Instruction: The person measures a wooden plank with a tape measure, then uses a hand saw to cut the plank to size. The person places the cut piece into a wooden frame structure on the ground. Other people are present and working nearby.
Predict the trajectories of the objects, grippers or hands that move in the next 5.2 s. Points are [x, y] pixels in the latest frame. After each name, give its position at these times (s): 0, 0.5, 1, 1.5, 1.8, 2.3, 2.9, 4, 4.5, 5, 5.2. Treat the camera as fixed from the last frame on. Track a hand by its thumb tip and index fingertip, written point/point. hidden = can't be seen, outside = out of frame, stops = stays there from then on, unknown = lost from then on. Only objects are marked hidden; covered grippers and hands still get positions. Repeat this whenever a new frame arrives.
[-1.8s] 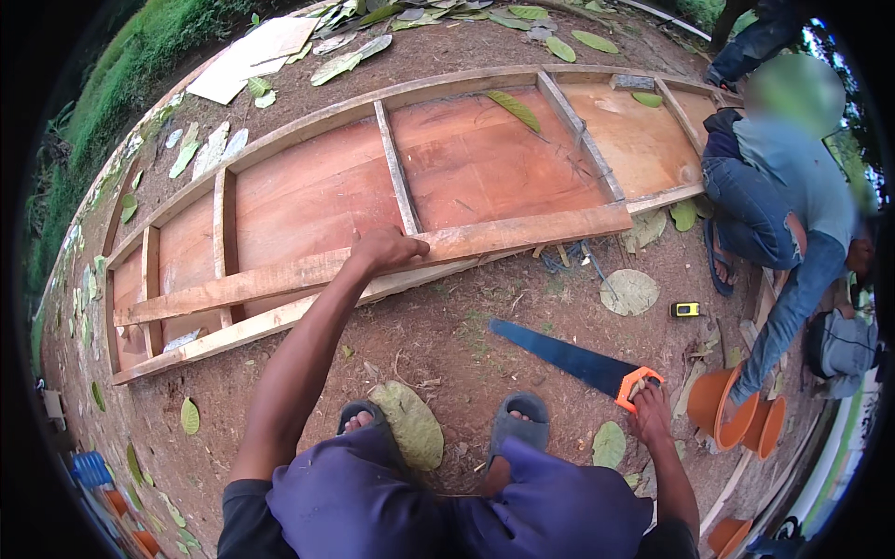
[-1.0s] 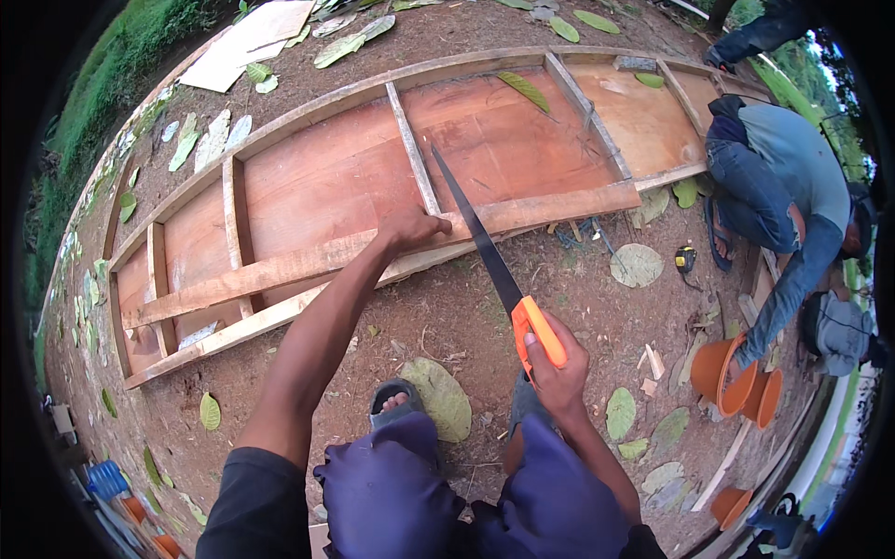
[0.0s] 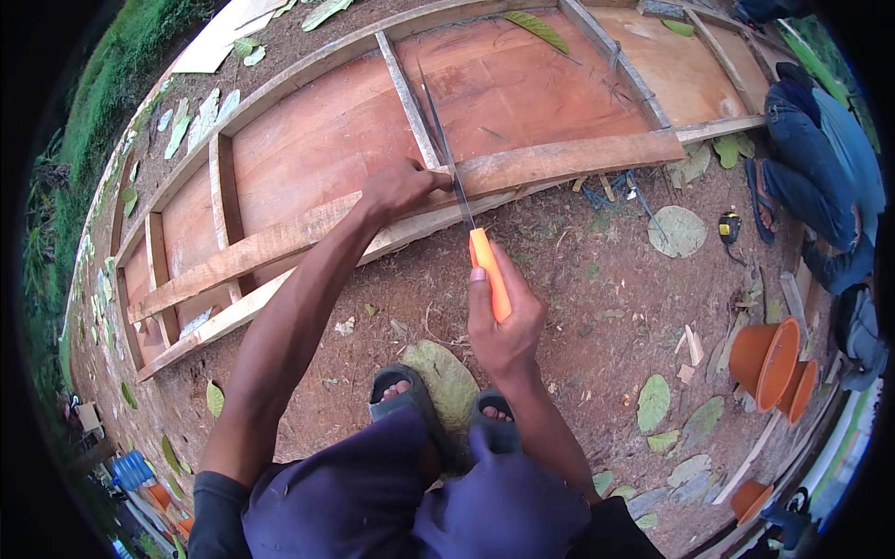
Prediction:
hand saw with orange handle: [464, 207] [467, 230] [473, 247] [453, 185] [465, 205] [465, 241] [455, 184] [457, 172] [467, 267] [468, 253] [443, 157]
left hand: [425, 195]/[441, 188] [452, 194]/[426, 194] [447, 195]/[421, 192] [439, 221]/[412, 182] [448, 221]/[417, 184] [439, 219]/[414, 185] [440, 217]/[407, 189] [441, 207]/[406, 180] [429, 214]/[395, 187] stops
right hand: [476, 289]/[491, 256] [476, 280]/[489, 249] [491, 307]/[504, 274] [476, 248]/[488, 220] [487, 275]/[498, 248] [482, 318]/[498, 287] [462, 255]/[468, 234] [471, 264]/[485, 231] [481, 322]/[493, 291] [484, 318]/[497, 287] [447, 207]/[459, 185]

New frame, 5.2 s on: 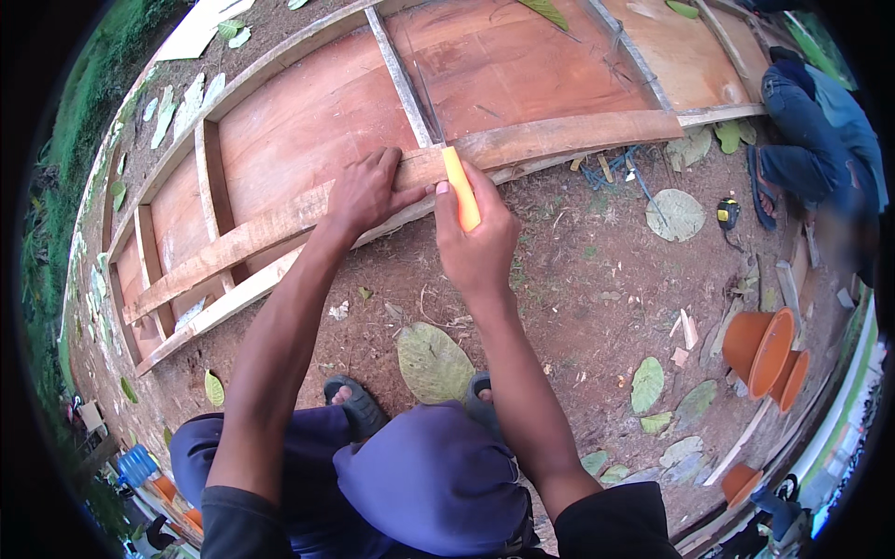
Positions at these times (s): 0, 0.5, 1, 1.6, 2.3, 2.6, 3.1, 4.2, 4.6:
hand saw with orange handle: [441, 136] [437, 109] [470, 235] [471, 269] [461, 135] [455, 262] [450, 273] [460, 128] [464, 199]
long wooden plank: [375, 182] [389, 169] [407, 162] [364, 181] [388, 168] [363, 174] [358, 180] [388, 175] [381, 177]
left hand: [431, 190]/[394, 162] [411, 184]/[385, 152] [403, 181]/[383, 150] [417, 188]/[389, 159] [432, 181]/[400, 152] [401, 179]/[372, 149] [399, 187]/[368, 163] [433, 184]/[399, 153] [426, 190]/[391, 158]
right hand: [445, 188]/[458, 165] [430, 177]/[446, 170] [466, 333]/[473, 323] [484, 353]/[484, 353] [459, 194]/[463, 211] [459, 339]/[468, 322] [465, 366]/[475, 358] [466, 215]/[471, 226] [476, 276]/[478, 285]

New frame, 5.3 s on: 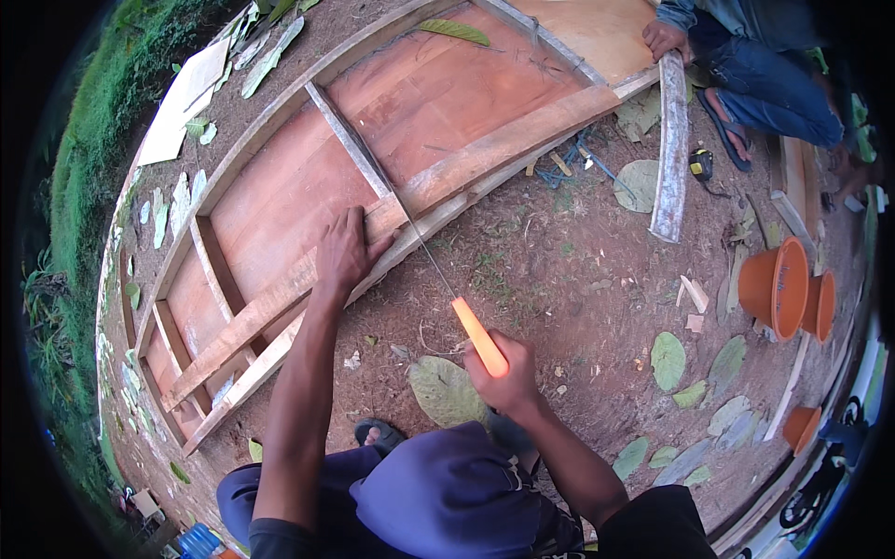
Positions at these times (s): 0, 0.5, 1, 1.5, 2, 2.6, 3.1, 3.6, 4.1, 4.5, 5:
hand saw with orange handle: [438, 270] [444, 279] [474, 320] [468, 316] [464, 296] [417, 179] [422, 206] [428, 235] [448, 284] [423, 235] [442, 274]
right hand: [472, 343]/[477, 343] [473, 347]/[478, 349] [501, 390]/[501, 387] [493, 391]/[495, 384] [488, 357]/[489, 362] [443, 268]/[452, 273] [448, 291]/[457, 299] [461, 318]/[468, 324] [480, 353]/[481, 350] [459, 310]/[467, 317] [480, 347]/[481, 349]

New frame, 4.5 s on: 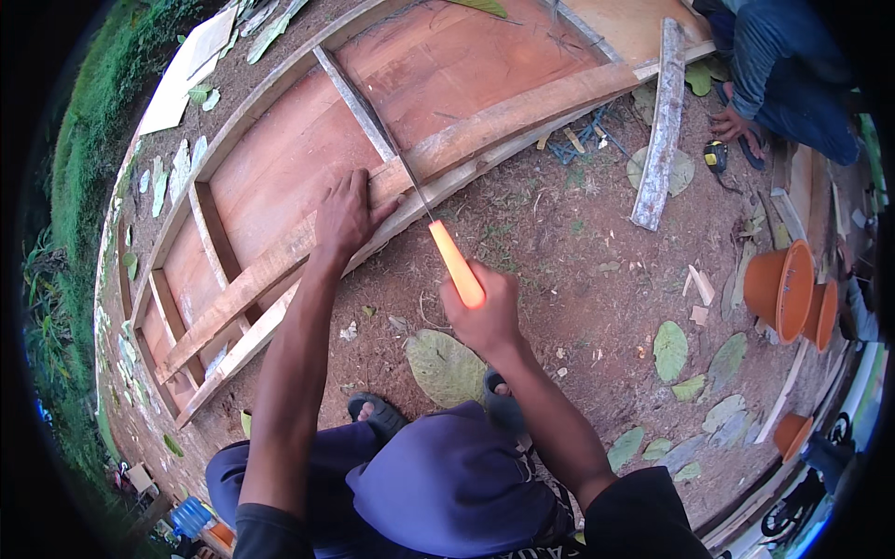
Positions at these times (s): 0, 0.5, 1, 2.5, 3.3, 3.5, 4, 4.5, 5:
hand saw with orange handle: [422, 203] [440, 244] [467, 286] [410, 157] [468, 290] [402, 144] [401, 129] [497, 248] [602, 283]
long wooden plank: [361, 198] [356, 201] [355, 203] [364, 201] [358, 205] [365, 196] [361, 194] [364, 195] [358, 173]
left hand: [400, 199]/[364, 175] [399, 204]/[363, 183] [397, 202]/[361, 181] [409, 202]/[372, 179] [398, 203]/[361, 181] [405, 194]/[368, 173] [405, 194]/[369, 171] [404, 195]/[368, 180] [385, 176]/[352, 163]
right hand: [457, 282]/[465, 290] [477, 322]/[479, 324] [491, 346]/[492, 343] [467, 288]/[474, 298] [494, 352]/[495, 350] [428, 217]/[439, 229] [420, 195]/[432, 204] [527, 359]/[526, 366] [597, 375]/[602, 386]

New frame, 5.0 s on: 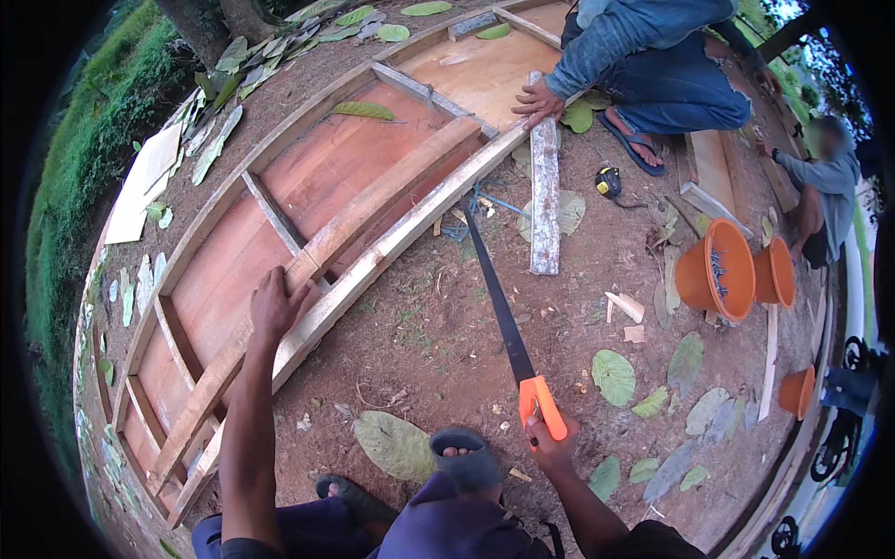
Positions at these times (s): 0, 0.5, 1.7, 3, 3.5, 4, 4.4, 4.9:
hand saw with orange handle: [510, 335] [465, 332] [376, 354] [377, 359] [343, 292] [309, 245] [317, 249] [319, 264]
long wooden plank: [287, 284] [279, 313] [288, 323] [288, 320] [291, 303] [289, 297] [290, 297] [287, 290]
left hand: [308, 284]/[281, 276] [308, 295]/[286, 299] [327, 302]/[290, 307] [326, 301]/[291, 311] [322, 293]/[287, 306] [322, 290]/[290, 304] [320, 283]/[289, 304] [314, 277]/[284, 302]
right hand: [531, 418]/[539, 427] [544, 408]/[546, 424] [418, 423]/[423, 426] [413, 410]/[413, 412] [379, 364]/[386, 369] [341, 315]/[356, 325] [355, 330]/[366, 338] [359, 334]/[372, 344]

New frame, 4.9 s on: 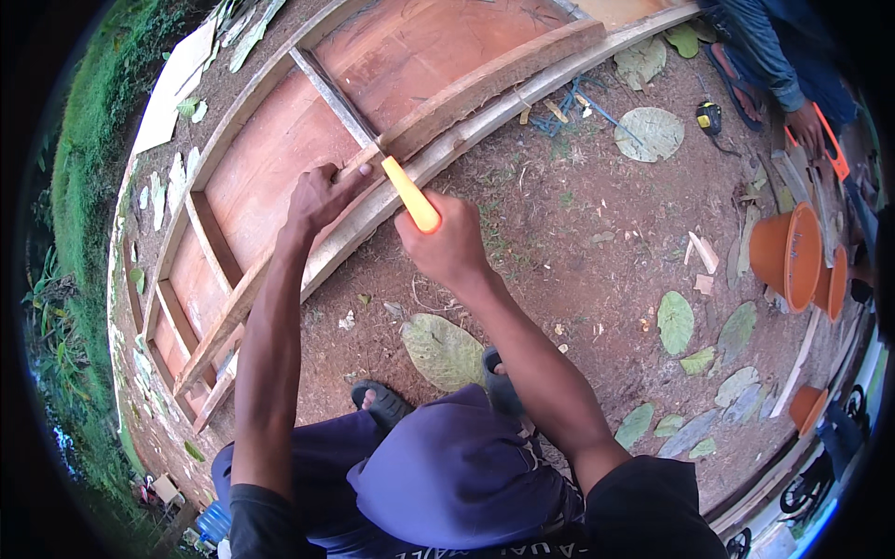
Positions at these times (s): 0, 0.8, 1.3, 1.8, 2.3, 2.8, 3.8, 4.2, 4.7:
hand saw with orange handle: [380, 151] [355, 130] [387, 172] [426, 237] [361, 143] [348, 122] [418, 227] [349, 115] [352, 131]
long wooden plank: [336, 182] [334, 187] [330, 194] [329, 193] [328, 191] [327, 193] [324, 201] [331, 188] [327, 190]
left hand: [369, 166]/[331, 195] [370, 162]/[341, 195] [363, 158]/[333, 199] [352, 154]/[335, 189] [349, 152]/[332, 190] [341, 152]/[332, 188] [340, 169]/[331, 205] [344, 156]/[332, 192] [341, 153]/[332, 187]
right hand: [424, 236]/[438, 248] [397, 205]/[413, 218] [419, 238]/[430, 248] [453, 304]/[454, 306] [395, 212]/[407, 224] [369, 181]/[385, 190] [429, 268]/[437, 256] [375, 177]/[390, 189] [385, 198]/[400, 210]

